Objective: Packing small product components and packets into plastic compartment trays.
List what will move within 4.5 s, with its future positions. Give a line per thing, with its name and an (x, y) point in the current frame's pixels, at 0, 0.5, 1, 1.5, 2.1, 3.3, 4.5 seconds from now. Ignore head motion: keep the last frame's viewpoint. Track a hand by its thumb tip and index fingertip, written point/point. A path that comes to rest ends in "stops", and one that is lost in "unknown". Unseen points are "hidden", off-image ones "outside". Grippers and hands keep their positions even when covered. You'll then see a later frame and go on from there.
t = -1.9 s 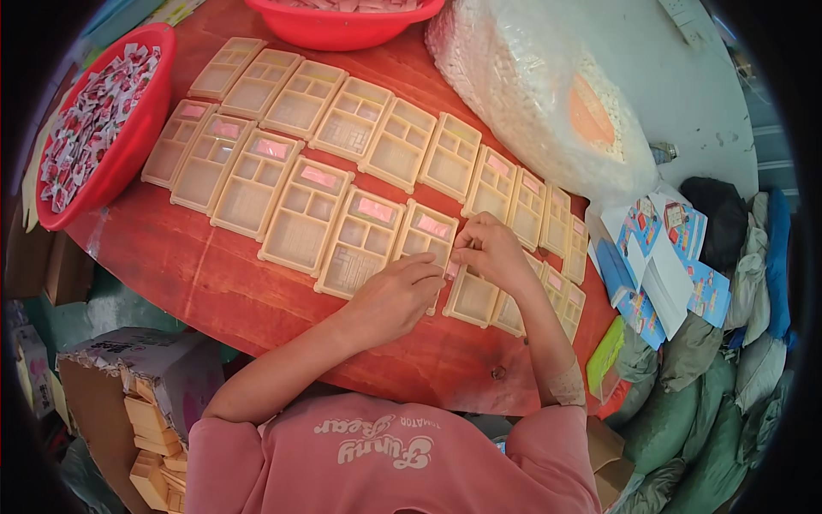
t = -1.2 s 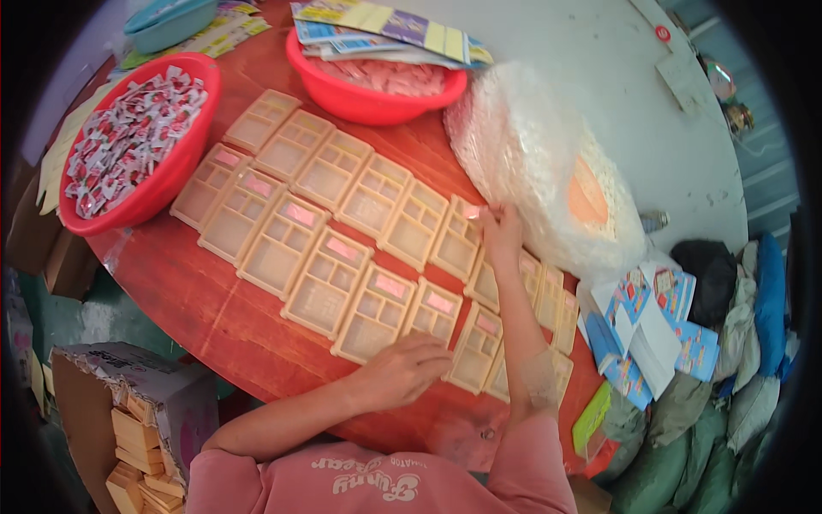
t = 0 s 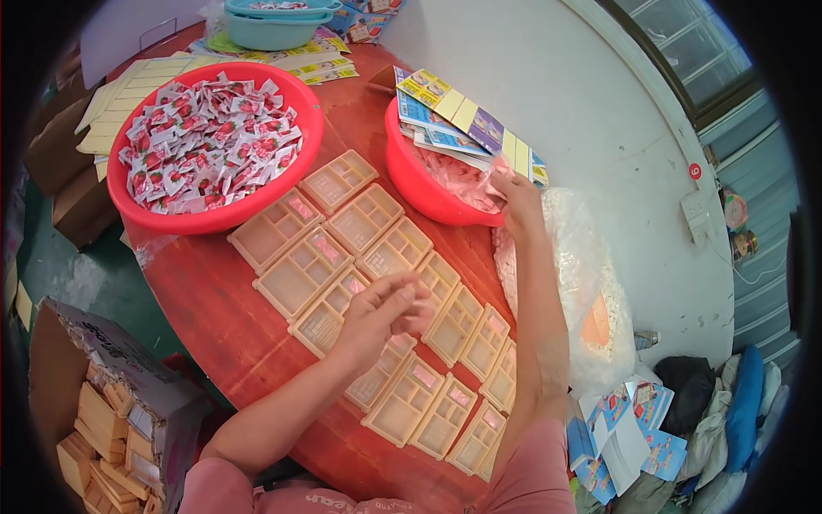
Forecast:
bunch of pink packets: (498, 173) (402, 300) (399, 301) (393, 306) (389, 299) (387, 288) (346, 272)
left hand: (403, 288)/(412, 274) (383, 270)/(403, 267) (406, 287)/(407, 287) (394, 283)/(399, 282) (385, 275)/(394, 277) (384, 280)/(387, 263) (360, 261)/(352, 250)
right hand: (487, 177)/(484, 176) (423, 279)/(415, 271) (433, 300)/(432, 297) (474, 300)/(474, 299) (392, 349)/(399, 339) (413, 223)/(416, 213) (372, 246)/(369, 251)

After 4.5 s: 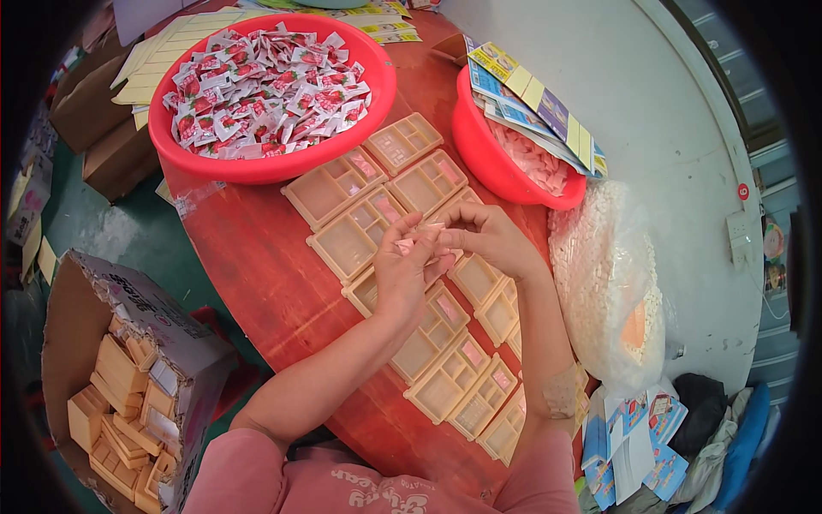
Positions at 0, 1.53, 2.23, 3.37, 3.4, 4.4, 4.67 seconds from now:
bunch of strawberry sachets: hidden hidden hidden (336, 56) (338, 52) (334, 216) (308, 250)
strawberry sachet: hidden hidden hidden hidden hidden (434, 237) (389, 176)
left hand: (433, 231)/(424, 219) (423, 221)/(452, 219) (333, 101)/(334, 79) (340, 70)/(336, 64) (341, 65)/(336, 61) (350, 214)/(354, 199) (318, 245)/(325, 234)
right hand: (448, 218)/(443, 223) (541, 198)/(554, 180) (470, 393)/(470, 382) (448, 410)/(441, 404) (449, 410)/(442, 404) (449, 243)/(448, 243) (411, 183)/(409, 187)

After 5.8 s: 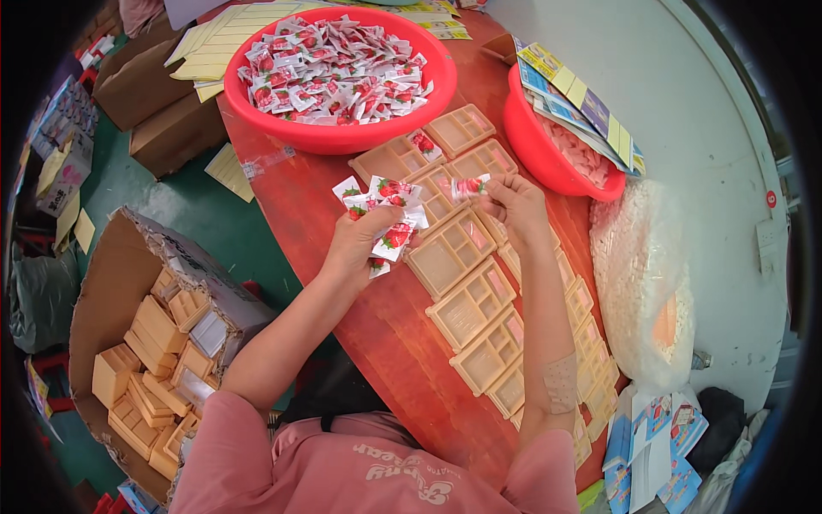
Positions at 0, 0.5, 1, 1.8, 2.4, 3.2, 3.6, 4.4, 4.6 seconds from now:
bunch of strawberry sachets: (384, 217) (385, 231) (417, 253) (437, 278) (438, 296) (459, 315) (459, 323) (500, 373) (493, 377)
strawberry sachet: (470, 186) (448, 186) stops
strawberry sachet: hidden hidden (440, 221) (474, 231) stops
strawberry sachet: hidden hidden hidden (463, 263) (499, 279) stops
left hand: (398, 212)/(400, 206) (395, 222)/(399, 215) (429, 245)/(431, 238) (456, 275)/(455, 270) (458, 283)/(461, 275) (484, 313)/(485, 292) (483, 316)/(486, 296) (521, 380)/(528, 358) (513, 378)/(518, 359)
right hand: (484, 182)/(481, 183) (463, 190)/(464, 202) (467, 222)/(462, 221) (483, 260)/(480, 250) (516, 296)/(513, 288) (544, 323)/(541, 322) (525, 344)/(527, 335) (541, 356)/(533, 357) (553, 356)/(546, 356)

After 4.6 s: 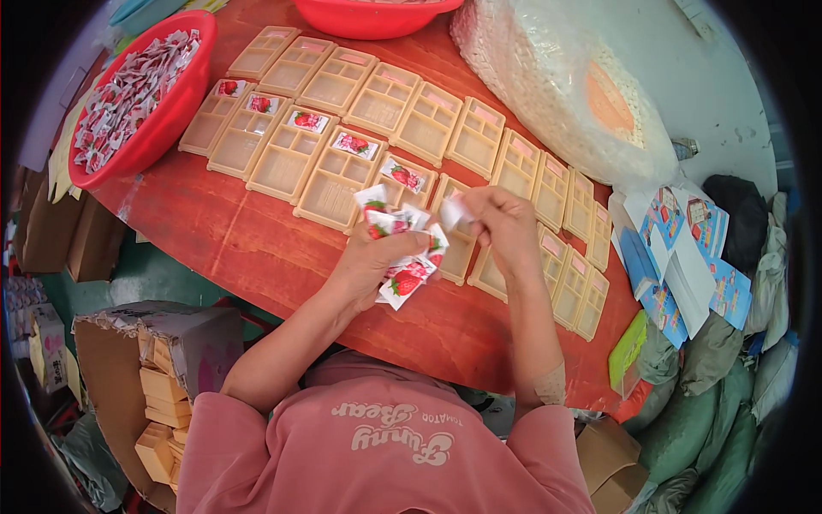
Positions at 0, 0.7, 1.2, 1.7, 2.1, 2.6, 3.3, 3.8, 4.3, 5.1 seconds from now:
bunch of strawberry sachets: (403, 247) (397, 246) (415, 244) (393, 234) (397, 244) (428, 244) (454, 262) (484, 285) (489, 283) (506, 263)
strawberry sachet: (453, 212) (465, 198) (461, 213) (484, 191) (456, 192) (463, 195) stops
strawberry sachet: hidden hidden hidden hidden hidden hidden hidden (509, 271) (554, 246) (560, 244)
left hand: (423, 236)/(426, 213) (416, 233)/(417, 218) (437, 233)/(436, 215) (417, 226)/(420, 217) (423, 229)/(423, 217) (451, 228)/(448, 216) (482, 257)/(477, 244) (507, 288)/(508, 278) (515, 273)/(513, 271) (531, 253)/(530, 247)
right hand: (476, 191)/(469, 196) (478, 191)/(481, 191) (477, 217)/(476, 208) (495, 203)/(495, 202) (482, 216)/(472, 197) (482, 226)/(476, 217) (530, 224)/(528, 226) (517, 263)/(513, 256) (570, 252)/(571, 249) (536, 290)/(538, 286)

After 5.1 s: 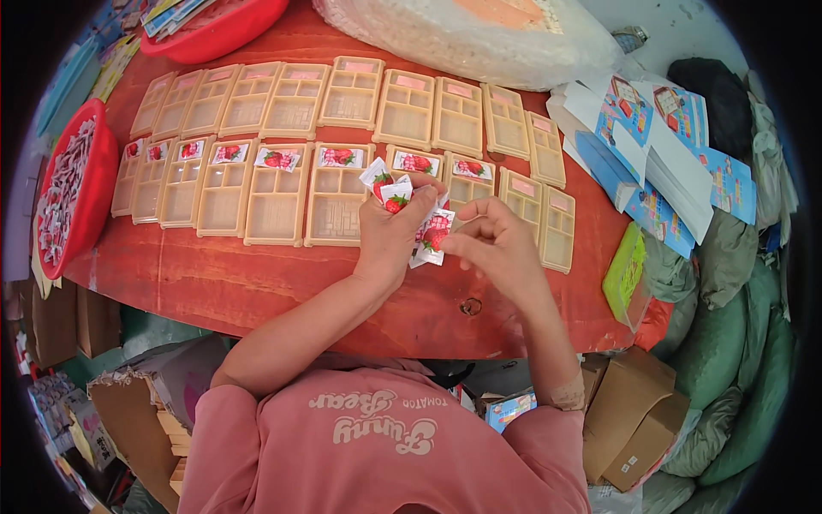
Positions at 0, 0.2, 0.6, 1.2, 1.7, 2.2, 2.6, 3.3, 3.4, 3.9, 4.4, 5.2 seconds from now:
bunch of strawberry sachets: (408, 212) (411, 217) (440, 223) (457, 225) (471, 236) (473, 247) (469, 237) (472, 205) (467, 204) (447, 167) (450, 154) (436, 141)
strawberry sachet: (434, 238) (455, 238) (523, 184) (524, 192) stops
strawberry sachet: hidden hidden hidden (486, 233) (509, 225) (524, 232) (555, 202) stops
strawberry sachet: hidden hidden hidden hidden hidden hidden hidden (509, 203) (514, 195) (537, 127) (535, 127) hidden
strawberry sachet: hidden hidden hidden hidden hidden hidden hidden hidden hidden hidden (489, 152) (526, 101)
left hand: (433, 191)/(434, 184) (435, 197)/(435, 190) (466, 210)/(465, 200) (485, 211)/(481, 202) (504, 233)/(499, 237) (500, 235)/(502, 241) (496, 233)/(498, 219) (500, 195)/(495, 186) (494, 192)/(489, 185) (478, 153)/(471, 153) (470, 135)/(465, 133) (465, 123)/(461, 125)
right hand: (450, 232)/(458, 225) (468, 235)/(469, 224) (537, 181)/(532, 174) (505, 216)/(500, 215) (529, 207)/(525, 209) (544, 226)/(540, 221) (565, 197)/(563, 194) (524, 213)/(522, 208) (536, 196)/(534, 194) (555, 134)/(553, 128) (546, 142)/(537, 127) (525, 101)/(525, 100)

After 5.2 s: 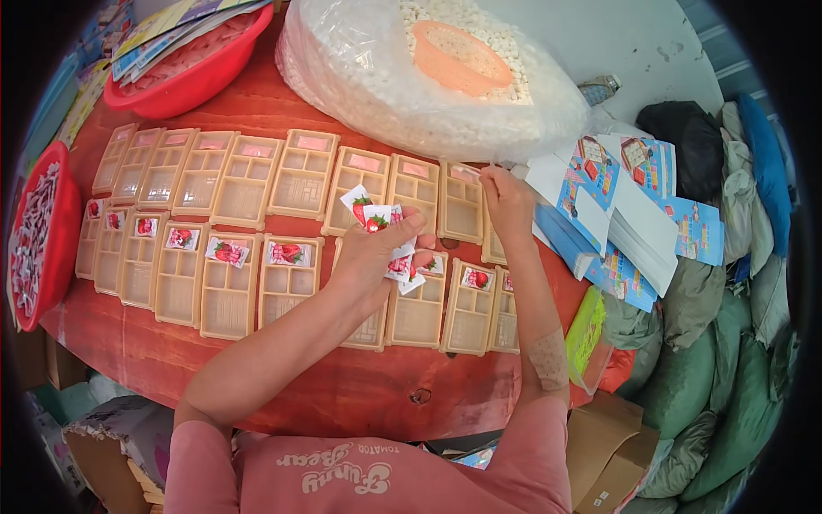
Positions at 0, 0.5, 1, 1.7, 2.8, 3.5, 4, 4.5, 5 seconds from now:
bunch of strawberry sachets: (387, 235) (391, 252) (375, 271) (357, 274) (308, 257) (278, 242) (249, 227) (224, 211) (178, 215)
strawberry sachet: (485, 176) (461, 173) hidden hidden (452, 173) stops
strawberry sachet: hidden hidden (422, 197) (411, 165) hidden (392, 166) stops
strawberry sachet: hidden hidden hidden hidden (378, 159) (341, 158) (341, 158) (341, 158) hidden
strawberry sachet: hidden hidden hidden hidden (299, 237) (275, 209) (310, 138) (271, 145) hidden
strawberry sachet: hidden hidden hidden hidden hidden hidden (272, 244) (251, 224) (268, 130)
left hand: (417, 216)/(413, 215) (423, 243)/(418, 235) (405, 243)/(407, 258) (395, 259)/(387, 247) (315, 232)/(331, 223) (274, 193)/(291, 198) (239, 214)/(242, 186) (214, 199)/(208, 173) (167, 206)/(163, 185)
right hand: (485, 176)/(485, 174) (473, 185)/(470, 175) (441, 185)/(437, 189) (427, 172)/(437, 169) (390, 154)/(394, 157) (295, 203)/(301, 201) (323, 126)/(326, 122) (254, 211)/(257, 204) (284, 125)/(285, 123)

